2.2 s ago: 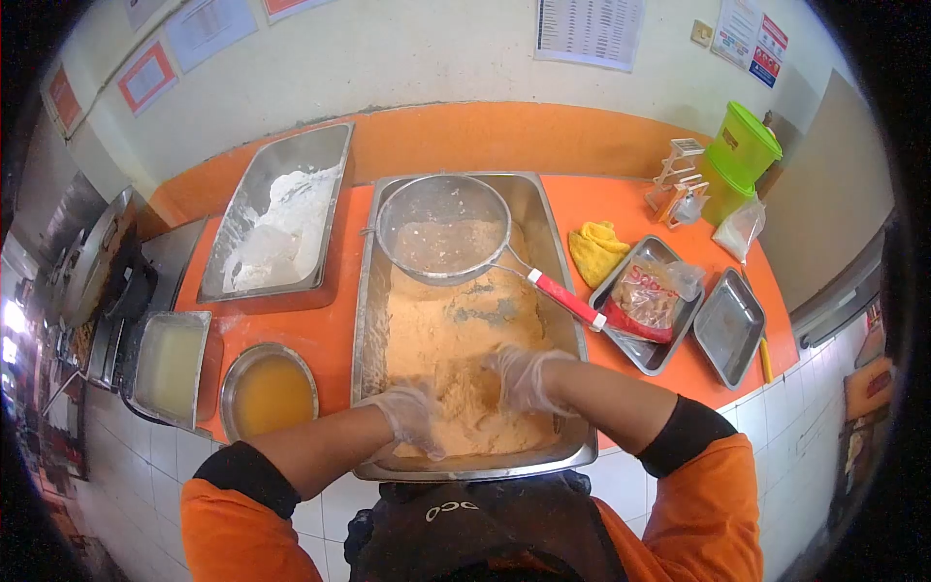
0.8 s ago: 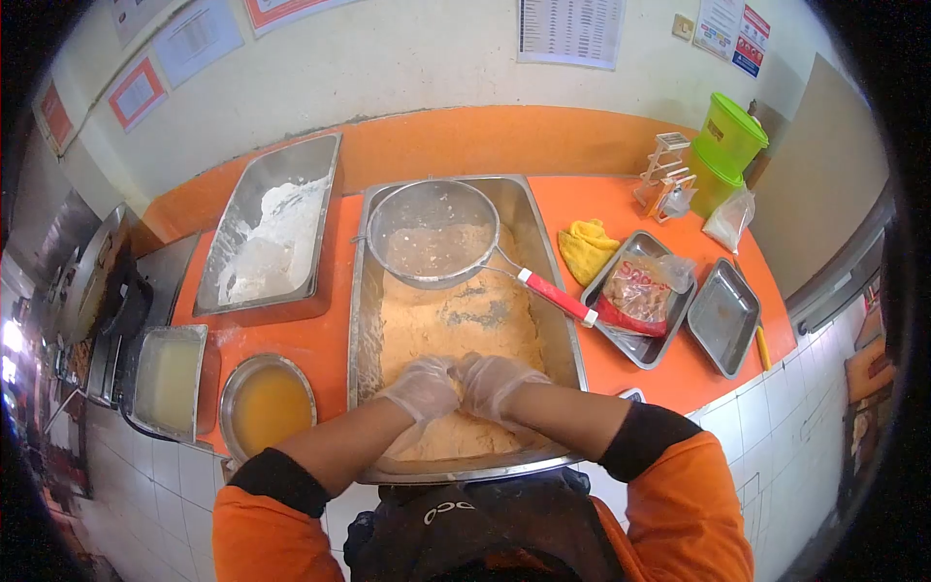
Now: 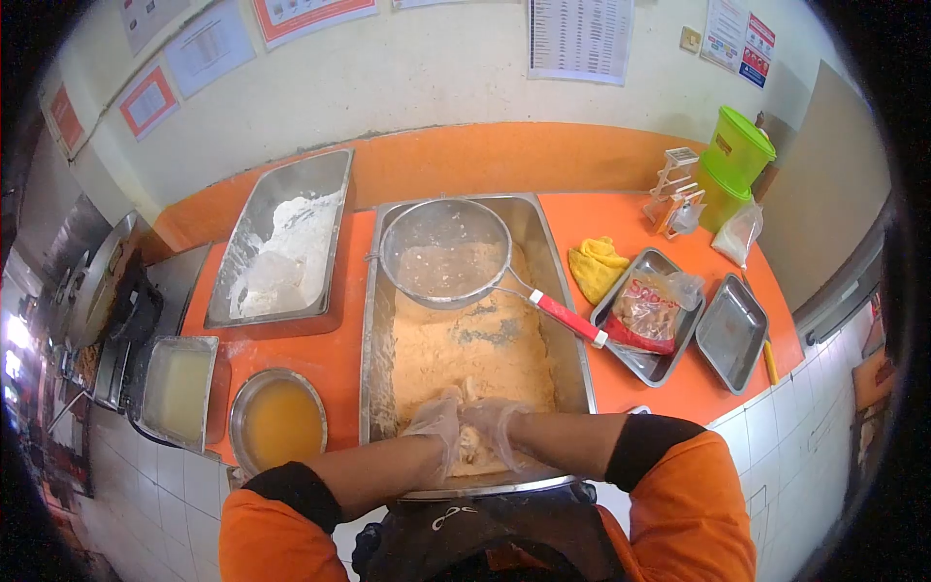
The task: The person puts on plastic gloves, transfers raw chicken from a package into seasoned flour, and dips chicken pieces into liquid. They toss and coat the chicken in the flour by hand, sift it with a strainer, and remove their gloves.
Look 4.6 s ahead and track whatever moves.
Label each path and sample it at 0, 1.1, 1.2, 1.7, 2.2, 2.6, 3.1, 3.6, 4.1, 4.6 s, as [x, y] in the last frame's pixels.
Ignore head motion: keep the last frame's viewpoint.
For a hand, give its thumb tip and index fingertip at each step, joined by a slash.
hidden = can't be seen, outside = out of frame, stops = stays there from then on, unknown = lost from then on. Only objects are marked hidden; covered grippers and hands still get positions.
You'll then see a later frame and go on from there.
left hand: [449, 390]/[449, 405] [444, 379]/[444, 373] [438, 397]/[439, 389] [459, 458]/[460, 444] [438, 264]/[435, 252] [440, 339]/[437, 332] [428, 300]/[424, 285] [420, 392]/[419, 387] [448, 429]/[445, 431] [427, 277]/[420, 275]
right hand: [448, 416]/[462, 418] [452, 383]/[462, 370] [442, 389]/[446, 383] [449, 453]/[442, 452] [455, 246]/[451, 248] [472, 328]/[479, 326] [425, 324]/[425, 313] [462, 374]/[459, 371] [480, 431]/[484, 430] [461, 254]/[453, 263]

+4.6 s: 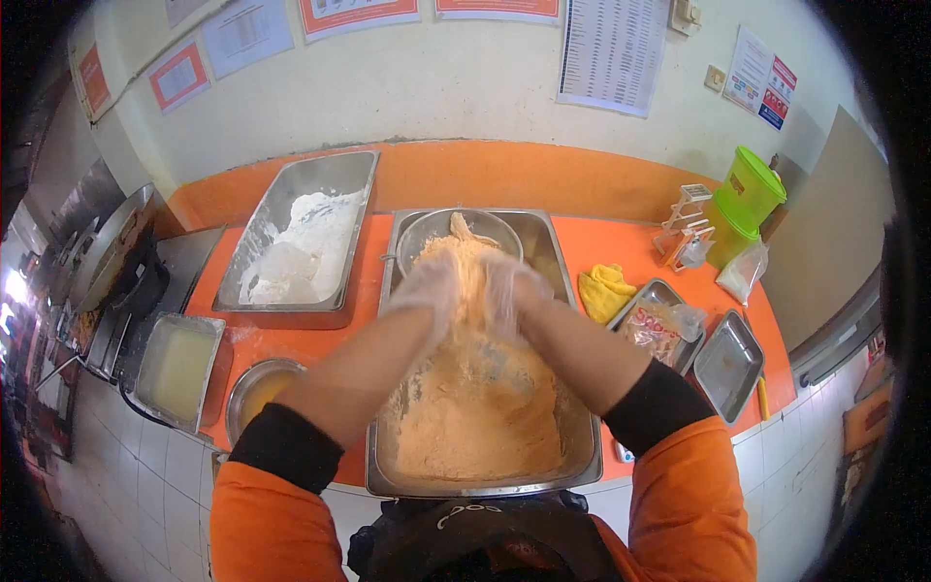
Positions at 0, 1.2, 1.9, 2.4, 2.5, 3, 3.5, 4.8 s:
mesh strainer with red handle: [461, 253] [461, 253] [461, 253] [461, 253] [461, 253] [461, 253] [476, 317] [480, 364]
left hand: [447, 284]/[439, 281] [449, 449]/[439, 444] [451, 259]/[448, 276] [470, 264]/[454, 281] [467, 277]/[454, 295] [435, 406]/[424, 391] outside/[297, 565] outside
right hand: [482, 266]/[473, 274] [450, 446]/[450, 447] [487, 242]/[471, 254] [453, 312]/[450, 318] [450, 332]/[449, 334] [504, 314]/[498, 319] [484, 412]/[466, 391] [429, 458]/[426, 460]

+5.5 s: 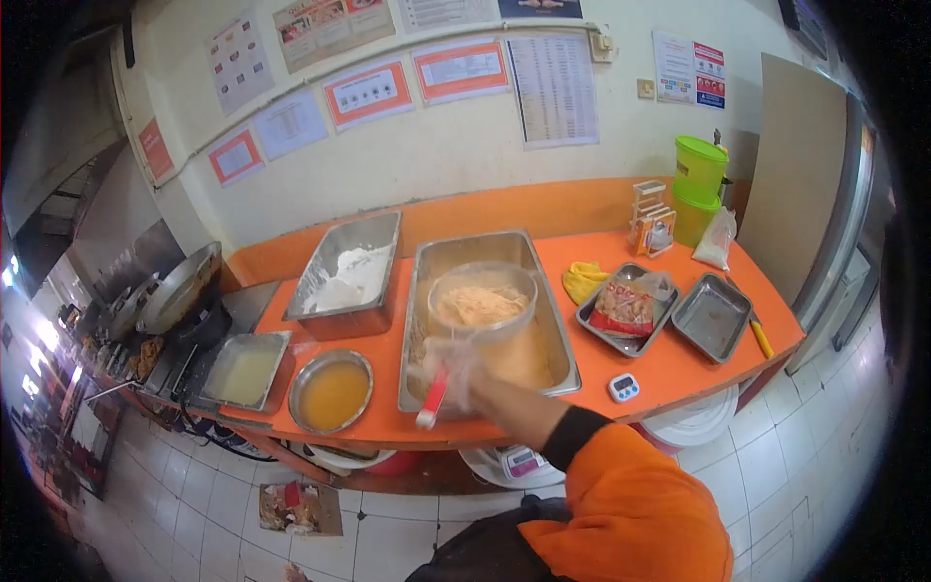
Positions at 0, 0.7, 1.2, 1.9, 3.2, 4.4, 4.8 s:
mesh strainer with red handle: [482, 301] [469, 307] [465, 323] [480, 301] [470, 234] [459, 263] [457, 266]
left hand: outside/[294, 575] outside outside [329, 575]/[311, 560] [358, 333]/[351, 311] [442, 279]/[437, 282] [445, 263]/[443, 264]
right hand: [433, 351]/[439, 359] [426, 362]/[424, 367] [416, 366]/[417, 370] [419, 356]/[420, 358] [500, 277]/[504, 280] [516, 279]/[521, 275] [447, 277]/[449, 273]

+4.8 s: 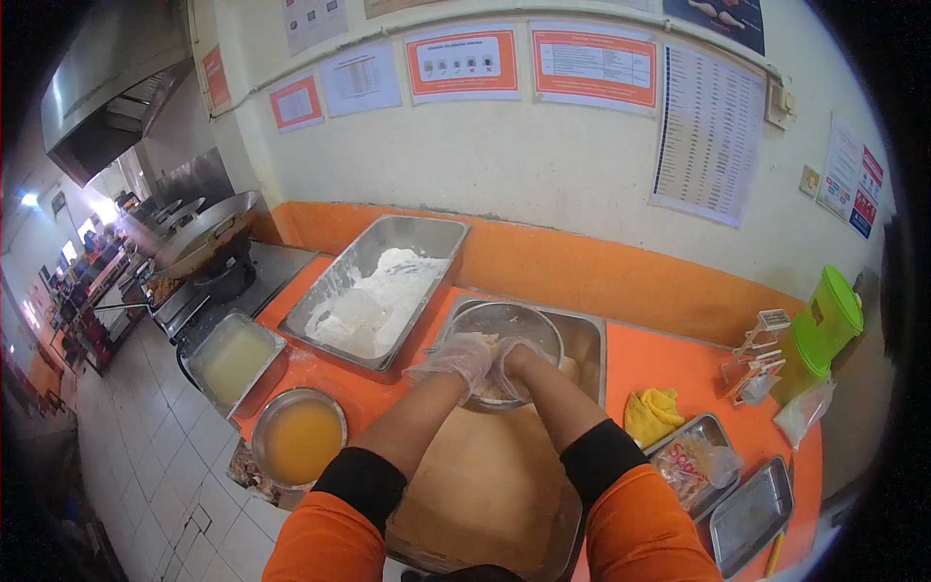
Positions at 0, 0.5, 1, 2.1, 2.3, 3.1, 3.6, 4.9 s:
floured chicken piece: [477, 349] [354, 391] [323, 444] [430, 460] [487, 496] stops
floured chicken piece: hidden [519, 365] [370, 397] [499, 501] stops
left hand: [485, 350]/[484, 344] [312, 398]/[318, 398] [274, 436]/[274, 431] [351, 441]/[359, 438] [427, 366]/[425, 361] [492, 340]/[485, 338] [483, 325]/[479, 325] [270, 435]/[268, 434]
right hand: [483, 361]/[490, 351] [503, 340]/[495, 345] [325, 392]/[347, 390] [440, 419]/[461, 417] [527, 374]/[536, 368] [508, 348]/[516, 340] [542, 386]/[549, 371] [305, 427]/[324, 419]

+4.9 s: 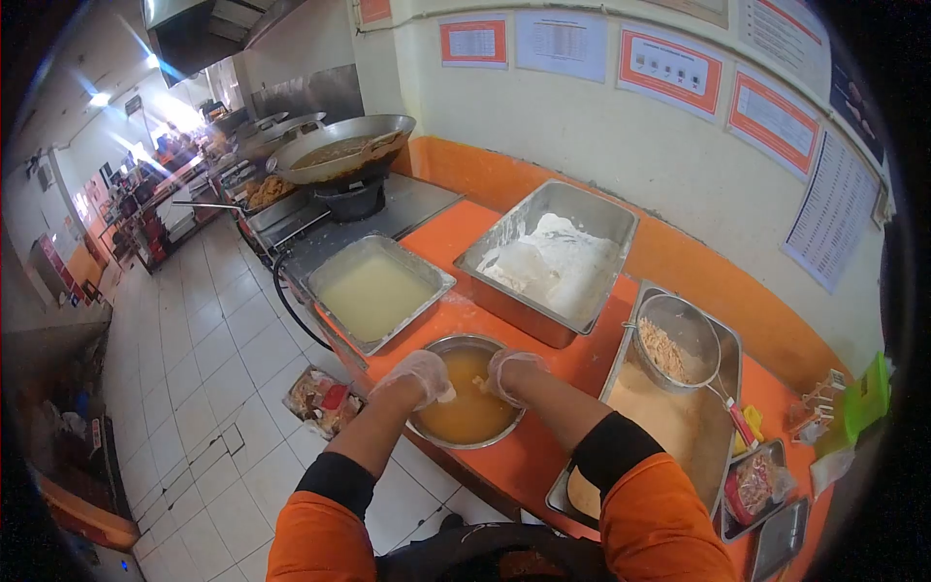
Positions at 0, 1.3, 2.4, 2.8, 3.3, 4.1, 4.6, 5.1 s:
floured chicken piece: [445, 393] [618, 456] stops
floured chicken piece: [483, 384] [646, 464] stops
floured chicken piece: hidden hidden hidden [660, 337] [514, 357] [445, 403] [530, 380] [601, 448]
floured chicken piece: hidden hidden [683, 353] [688, 351] [559, 358] [490, 387] [621, 436] [634, 494]
left hand: [442, 385]/[433, 383] [654, 344]/[648, 340] [659, 335]/[651, 331] [658, 329]/[652, 329] [508, 356]/[497, 350] [449, 400]/[440, 391] [548, 383]/[533, 366] [654, 404]/[639, 400]
right hand: [490, 382]/[506, 375] [715, 381]/[715, 377] [710, 351]/[712, 350] [713, 341]/[718, 342] [587, 368]/[590, 363] [484, 379]/[494, 375] [651, 425]/[652, 419] [702, 362]/[702, 358]

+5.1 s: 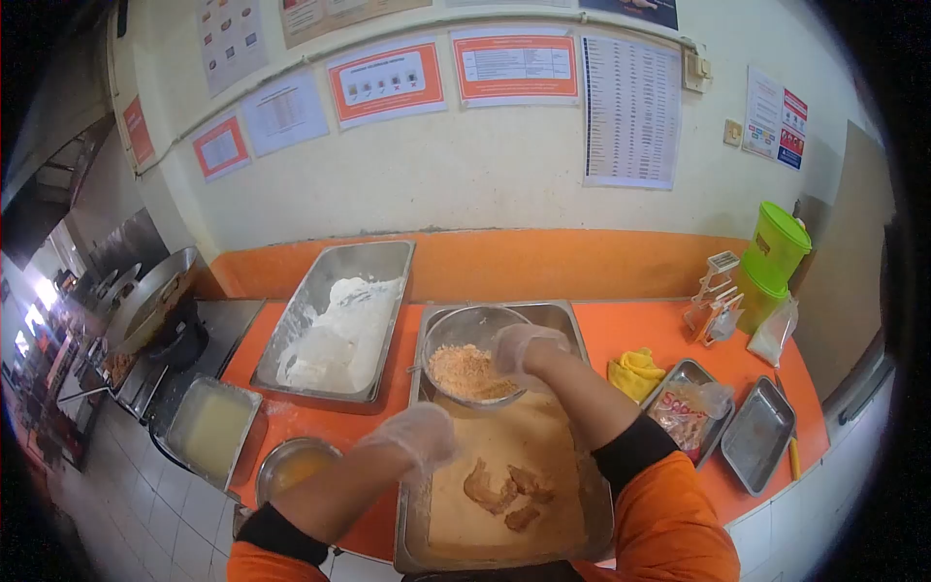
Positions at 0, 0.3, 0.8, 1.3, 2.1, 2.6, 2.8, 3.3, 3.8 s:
floured chicken piece: [429, 502] [491, 501] [491, 501] [491, 501] [491, 501] [491, 501] hidden hidden hidden
floured chicken piece: hidden hidden hidden hidden [477, 358] [401, 361] [312, 437] [293, 511] [282, 481]
floured chicken piece: hidden hidden hidden hidden [500, 356] [477, 353] [371, 430] [322, 486] [329, 466]
left hand: [448, 447]/[434, 448] [473, 478]/[466, 476] [478, 475]/[466, 474] [456, 448]/[444, 440] [469, 350]/[464, 347] [397, 365]/[375, 371] [315, 440]/[294, 437] [288, 502]/[291, 502] [276, 481]/[271, 474]
right hand: [502, 371]/[507, 362] [468, 384]/[463, 371] [488, 374]/[488, 359] [489, 338]/[490, 333] [508, 357]/[511, 349] [487, 354]/[490, 346] [374, 422]/[385, 415] [323, 485]/[332, 479] [343, 467]/[335, 466]

